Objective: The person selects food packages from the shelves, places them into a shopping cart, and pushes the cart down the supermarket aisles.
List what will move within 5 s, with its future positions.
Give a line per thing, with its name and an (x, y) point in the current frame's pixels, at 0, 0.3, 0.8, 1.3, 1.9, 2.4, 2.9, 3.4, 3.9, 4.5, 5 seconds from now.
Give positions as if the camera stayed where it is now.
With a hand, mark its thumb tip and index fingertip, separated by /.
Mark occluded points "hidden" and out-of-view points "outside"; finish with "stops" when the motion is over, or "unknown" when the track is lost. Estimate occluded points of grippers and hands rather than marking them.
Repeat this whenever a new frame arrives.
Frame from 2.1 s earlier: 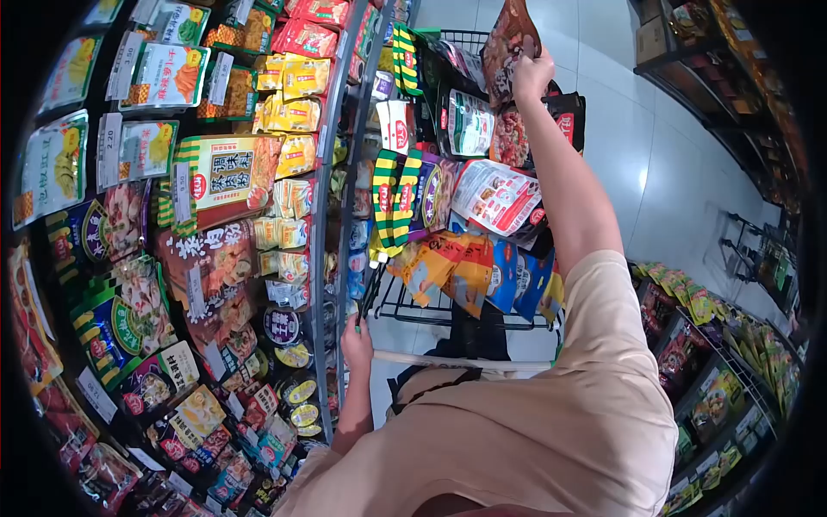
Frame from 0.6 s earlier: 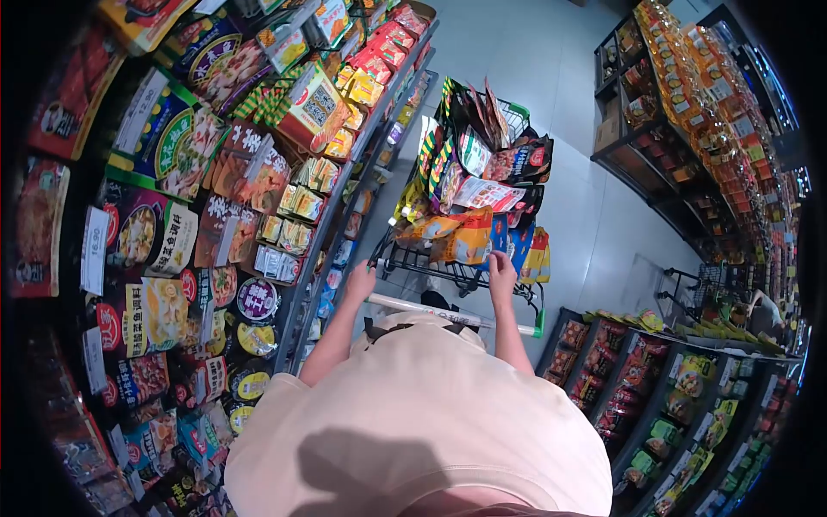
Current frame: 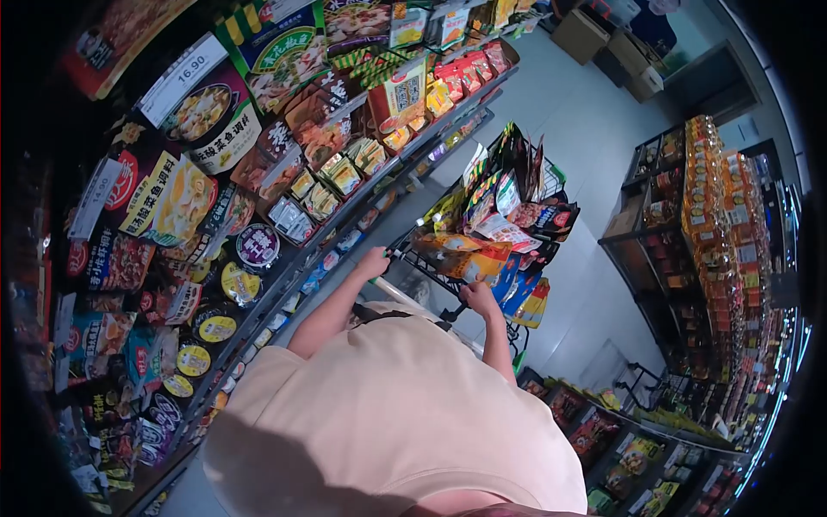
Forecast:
seasoning packets with green-yellow striped tops: (397, 93) (397, 93) (397, 93) (397, 93) (392, 97) (389, 107) (392, 131) (377, 190) (477, 203) (526, 191) (523, 188)
left hand: (388, 258)/(388, 255) (393, 254)/(387, 236) (414, 228)/(410, 217) (377, 110)/(355, 102) (379, 87)/(370, 84) (377, 77)/(379, 79) (387, 94)/(389, 95) (399, 133)/(398, 135) (560, 148)/(563, 148) (451, 209)/(448, 196) (410, 239)/(403, 229)
right hand: (460, 286)/(462, 294) (462, 257)/(462, 256) (486, 206)/(481, 201) (459, 118)/(458, 112) (420, 66)/(424, 57) (412, 69)/(419, 66) (431, 92)/(431, 91) (459, 160)/(460, 157) (589, 202)/(592, 192) (568, 186)/(570, 187) (538, 176)/(546, 176)

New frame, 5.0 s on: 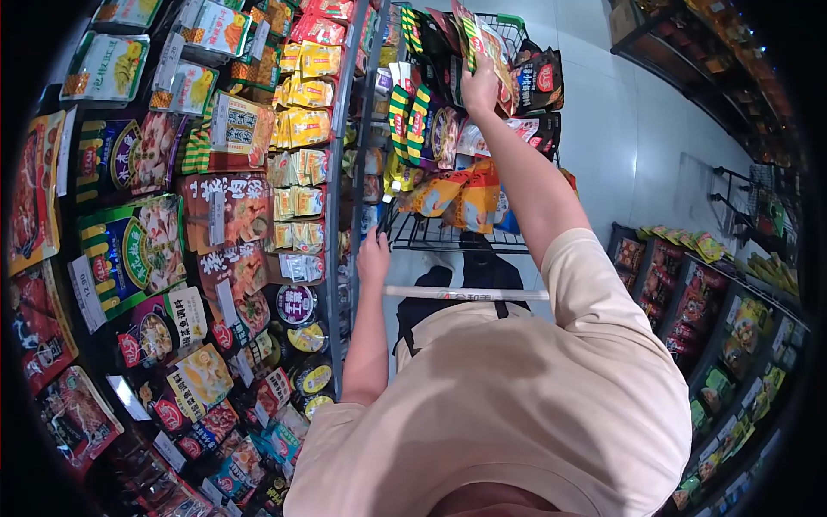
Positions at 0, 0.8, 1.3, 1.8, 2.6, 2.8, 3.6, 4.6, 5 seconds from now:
shopping cart: (468, 162) (469, 157) (474, 159) (476, 172) (467, 231) (467, 245) (468, 278) (466, 316) (464, 346)
seasoning packets with green-yellow striped tops: (486, 58) (474, 53) (475, 75) stops
left hand: (384, 235)/(374, 226) (383, 233)/(379, 223) (378, 242)/(377, 232) (372, 254)/(373, 247) (375, 308)/(374, 297) (376, 320)/(375, 308) (384, 348)/(381, 337) (381, 378)/(380, 367) (382, 407)/(383, 398)
right hand: (465, 63)/(478, 53) (464, 99)/(484, 78) (497, 205)/(509, 187) (516, 282)/(525, 270) (504, 349)/(511, 340) (504, 360)/(511, 352) (502, 392)/(508, 385) (488, 423)/(493, 417) (482, 442)/(486, 436)

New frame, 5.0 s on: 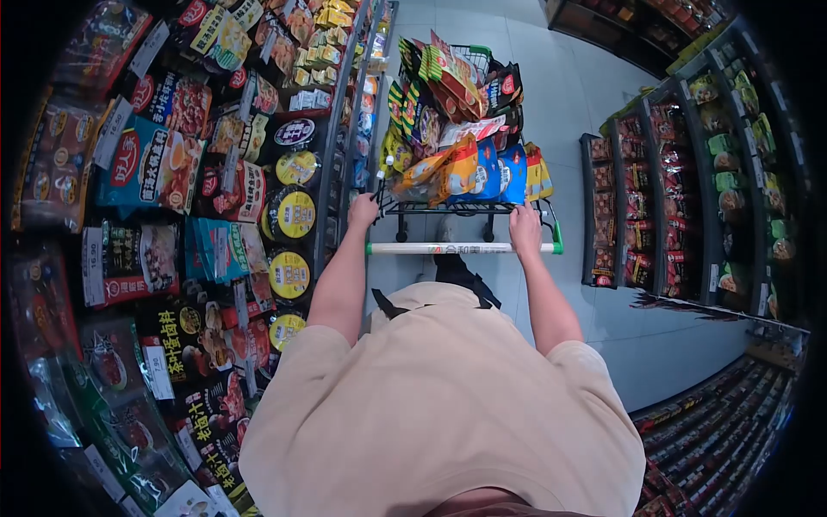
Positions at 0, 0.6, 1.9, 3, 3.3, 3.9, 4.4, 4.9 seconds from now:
shopping cart: (463, 153) (475, 206) (493, 320) (489, 409) (485, 425) (478, 440) (481, 443) (485, 437)
left hand: (374, 199)/(375, 196) (382, 257)/(383, 251) (398, 360)/(398, 350) (412, 434)/(414, 427) (408, 446)/(410, 439) (406, 452)/(406, 444) stops
right hand: (515, 210)/(518, 209) (530, 269)/(530, 266) (534, 376)/(536, 367) (528, 441)/(530, 435) (520, 455)/(522, 449) (512, 470)/(512, 466) (510, 471)/(510, 466) (511, 467)/(514, 461)

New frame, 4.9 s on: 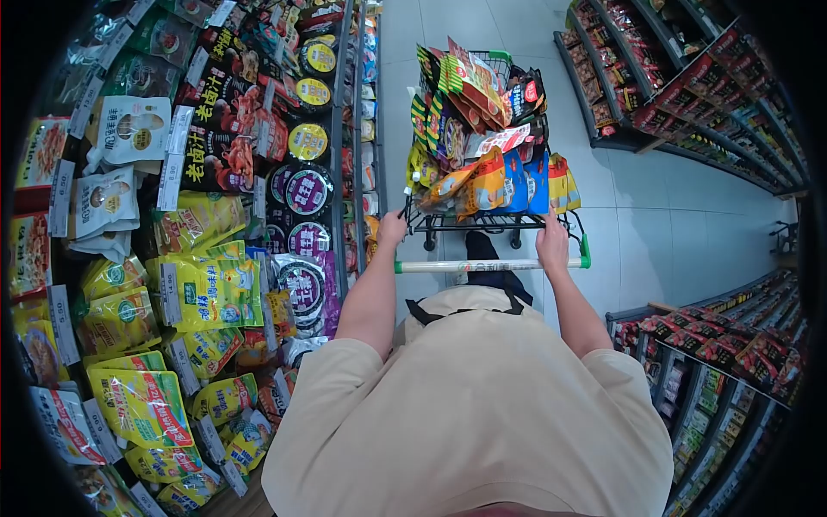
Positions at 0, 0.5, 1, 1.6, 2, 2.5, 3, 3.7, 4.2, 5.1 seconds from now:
shopping cart: (488, 160) (485, 153) (477, 139) (462, 116) (452, 101) (442, 84) (438, 71) (429, 49) (421, 40) (419, 35)
left hand: (403, 215)/(403, 212) (400, 202)/(402, 200) (390, 183)/(392, 180) (381, 160)/(381, 157) (377, 144)/(377, 142) (373, 127)/(374, 127) (370, 102)/(371, 104) (362, 70)/(362, 72) (358, 57)/(358, 59) (354, 48)/(353, 52)
right hand: (544, 231)/(545, 216) (541, 216)/(544, 200) (528, 196)/(531, 181) (516, 158)/(518, 143) (507, 129)/(507, 114) (496, 98)/(496, 88) (487, 76)/(487, 63) (467, 41)/(466, 33) (459, 30)/(458, 22) (452, 24)/(451, 20)

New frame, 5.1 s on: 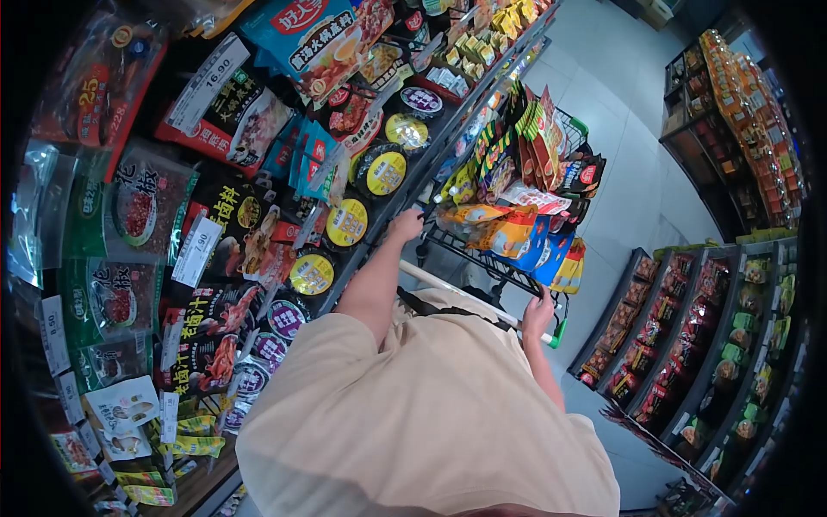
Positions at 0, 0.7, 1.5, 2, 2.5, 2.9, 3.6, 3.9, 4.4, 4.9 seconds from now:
shopping cart: (514, 209) (514, 219) (506, 225) stops
teal hot pot seasoning packets: (314, 160) (314, 160) (318, 160) (320, 160) (327, 162) (339, 169) (362, 186) (375, 202) (448, 215) (538, 194)
left hand: (422, 219)/(421, 213) (417, 230)/(416, 225) (329, 198)/(305, 192) (332, 182)/(306, 182) (343, 186)/(326, 183) (353, 193)/(338, 191) (379, 208)/(367, 202) (387, 227)/(375, 219) (432, 229)/(429, 205) (535, 177)/(532, 167)
right hand: (538, 297)/(543, 286) (487, 235)/(484, 219) (334, 137)/(323, 120) (321, 139)/(313, 117) (316, 139)/(318, 126) (322, 133)/(322, 134) (344, 141)/(342, 141) (376, 159)/(374, 162) (486, 223)/(482, 197) (577, 213)/(570, 209)

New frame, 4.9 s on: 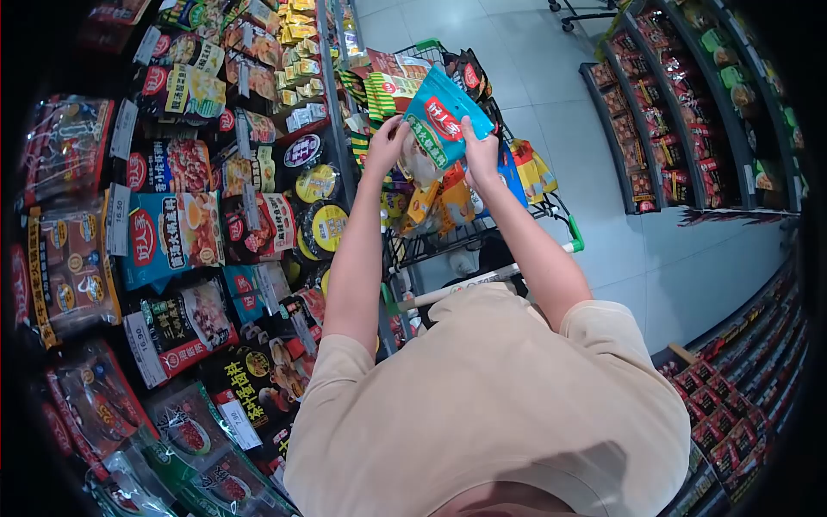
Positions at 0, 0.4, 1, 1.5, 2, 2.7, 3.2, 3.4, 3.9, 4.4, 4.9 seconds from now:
shopping cart: (455, 174) (455, 174) (455, 174) (455, 174) (449, 165) (455, 162) (453, 173) (455, 184) (468, 229) (484, 262) (505, 302)
teal hot pot seasoning packets: (442, 124) (455, 119) (451, 139) (437, 133) (458, 134) stops
orange snack bag: (421, 206) (429, 186) (426, 212) stops
left hand: (409, 126)/(404, 118) (429, 178)/(411, 163) (448, 211)/(446, 203) (416, 229)/(409, 217) (391, 263)/(378, 254) (387, 265)/(380, 258) (393, 284)/(387, 283) (396, 296)/(390, 298) (413, 340)/(408, 343) (432, 382)/(431, 382) (446, 410)/(442, 407)
right hand: (464, 117)/(459, 118) (478, 114)/(466, 121) (460, 143)/(458, 151) (426, 164)/(436, 150) (472, 191)/(479, 170) (524, 235)/(523, 221) (529, 253)/(529, 237) (532, 272)/(533, 254) (549, 325)/(547, 308) (558, 370)/(558, 358) (567, 411)/(568, 401)

